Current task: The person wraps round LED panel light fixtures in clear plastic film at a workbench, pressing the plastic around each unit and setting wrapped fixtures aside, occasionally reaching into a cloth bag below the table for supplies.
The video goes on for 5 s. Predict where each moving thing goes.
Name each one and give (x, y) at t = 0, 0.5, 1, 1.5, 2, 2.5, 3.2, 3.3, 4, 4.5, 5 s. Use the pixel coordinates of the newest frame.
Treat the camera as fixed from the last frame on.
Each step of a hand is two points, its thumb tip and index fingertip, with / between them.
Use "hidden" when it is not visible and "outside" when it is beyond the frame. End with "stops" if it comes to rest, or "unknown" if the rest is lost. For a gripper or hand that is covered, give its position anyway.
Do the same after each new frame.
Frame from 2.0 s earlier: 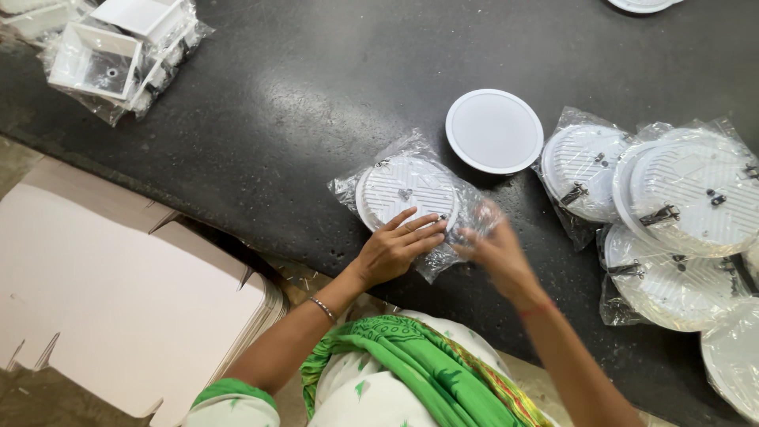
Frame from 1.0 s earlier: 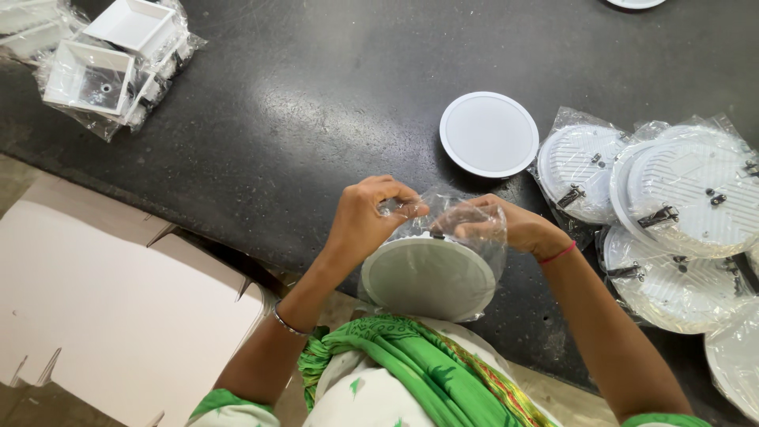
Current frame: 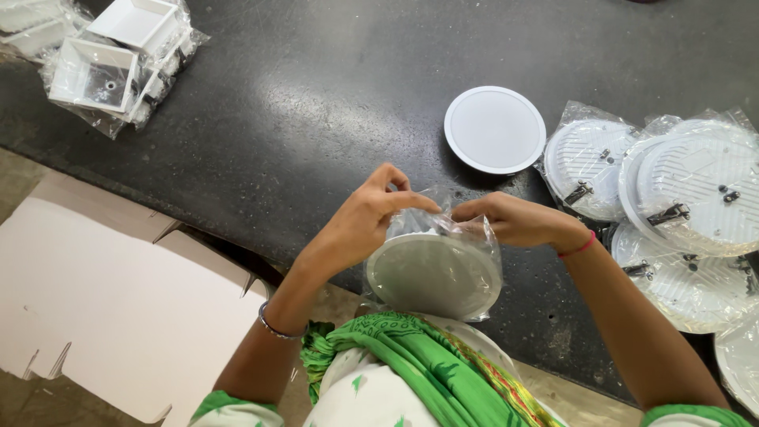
round white LED panel light in clear plastic bag: (433, 275) (433, 274) (438, 279) (434, 279) (444, 280) (658, 285) outside outside outside stops
round white LED panel light: (495, 129) (495, 129) (495, 129) (495, 129) (495, 129) (495, 129) (474, 123) (463, 124) (449, 184) stops
left hand: (397, 212)/(434, 204) (438, 207)/(438, 194) (450, 225)/(444, 197) (433, 228)/(444, 226) (437, 242)/(462, 222) (409, 175)/(405, 154) (441, 129)/(434, 133) (433, 136)/(431, 136) (579, 408)/(576, 399) outside/(567, 424) outside/(585, 415)
right hand: (455, 231)/(444, 228) (446, 233)/(453, 231) (455, 223)/(444, 225) (454, 223)/(449, 227) (459, 242)/(462, 230) (742, 355)/outside (738, 399)/(757, 381) (751, 406)/outside outside outside outside

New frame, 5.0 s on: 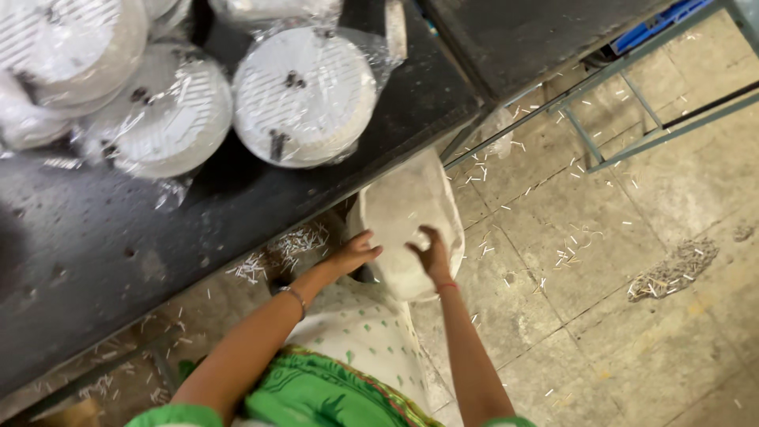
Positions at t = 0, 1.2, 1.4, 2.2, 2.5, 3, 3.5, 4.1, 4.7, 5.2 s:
left hand: (386, 248)/(377, 230) outside outside outside outside outside outside outside outside outside
right hand: (400, 237)/(417, 218) outside outside outside outside outside outside outside (12, 269)/outside outside

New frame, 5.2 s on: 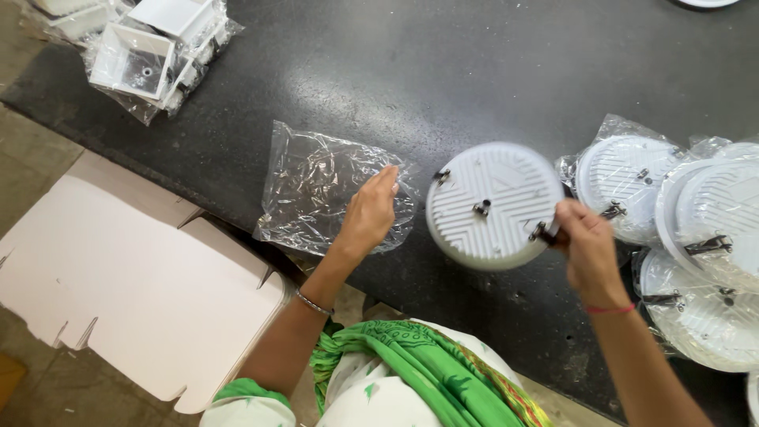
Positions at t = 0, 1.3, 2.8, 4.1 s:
round white LED panel light: (495, 205) (462, 224) (443, 181) (460, 288)
clear plastic bag: (334, 192) (414, 177) (439, 184) (469, 271)
left hand: (394, 185)/(394, 168) (507, 240)/(516, 210) (442, 214)/(455, 212) (470, 211)/(463, 207)
right hand: (557, 205)/(544, 204) (514, 251)/(502, 245) (547, 199)/(546, 182) (479, 257)/(471, 243)

